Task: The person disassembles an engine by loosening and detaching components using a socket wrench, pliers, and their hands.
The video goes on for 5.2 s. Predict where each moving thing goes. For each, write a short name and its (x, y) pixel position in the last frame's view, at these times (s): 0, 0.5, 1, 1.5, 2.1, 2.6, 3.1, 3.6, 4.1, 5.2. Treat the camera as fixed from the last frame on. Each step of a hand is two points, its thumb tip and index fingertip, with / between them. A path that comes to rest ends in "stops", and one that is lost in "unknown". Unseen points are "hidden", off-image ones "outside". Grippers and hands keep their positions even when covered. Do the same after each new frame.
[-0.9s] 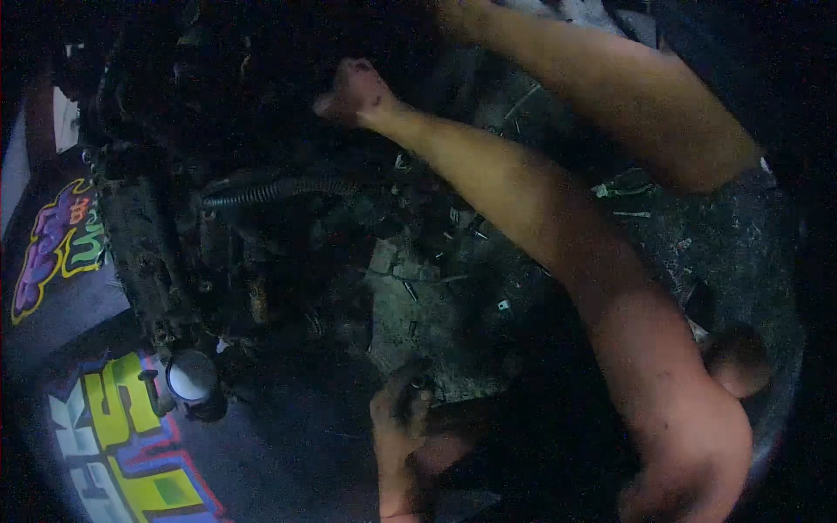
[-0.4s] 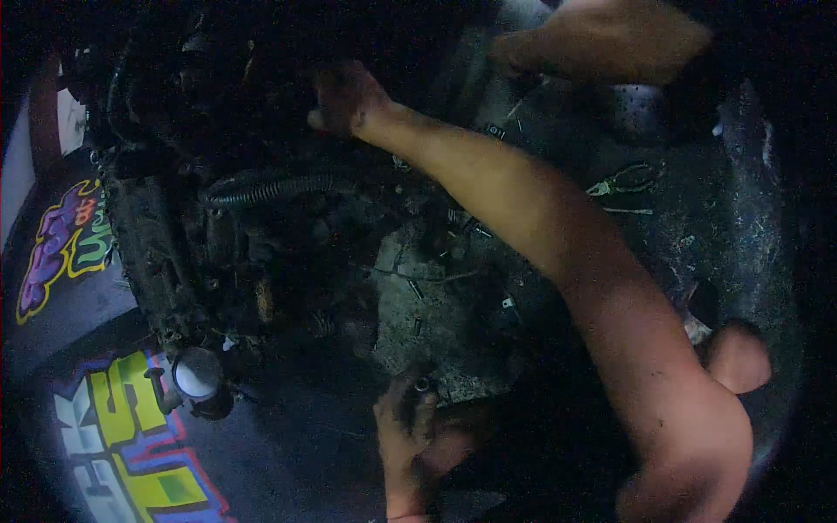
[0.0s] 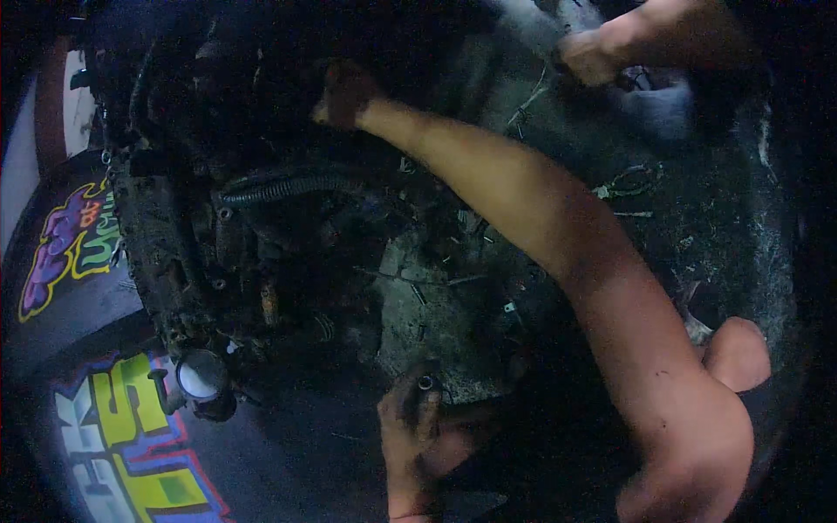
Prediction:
green-handled pliers: (626, 183) (626, 183) (626, 183) (626, 183) (414, 97) (289, 109) (280, 103) (280, 114) (335, 83) (287, 89)
metal wrench socket: (426, 384) (419, 386) (399, 405) (410, 406) (424, 408) (429, 414) (423, 416) (426, 416) (427, 420) (424, 427)
left hand: (440, 385)/(426, 362) (429, 387)/(408, 366) (411, 417)/(384, 398) (415, 431)/(403, 415) (429, 422)/(409, 406) (429, 427)/(407, 412) (425, 427)/(409, 410) (428, 436)/(405, 417) (428, 432)/(410, 415) (430, 433)/(413, 415)
right hand: (318, 102)/(337, 84) (324, 106)/(309, 79) (386, 52)/(392, 45) (630, 186)/(617, 156) (468, 125)/(462, 103) (331, 96)/(310, 73) (333, 85)/(309, 76) (326, 80)/(329, 73) (387, 94)/(369, 50) (314, 94)/(298, 71)

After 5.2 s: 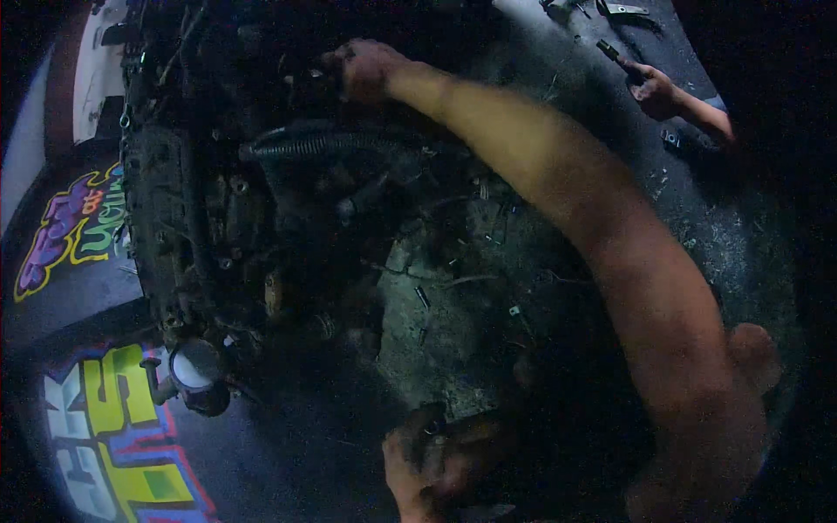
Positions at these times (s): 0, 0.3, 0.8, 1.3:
green-handled pliers: (324, 71) (328, 77) (340, 48) (338, 80)
right hand: (338, 89)/(324, 67) (350, 88)/(333, 61) (354, 70)/(350, 51) (359, 91)/(345, 58)

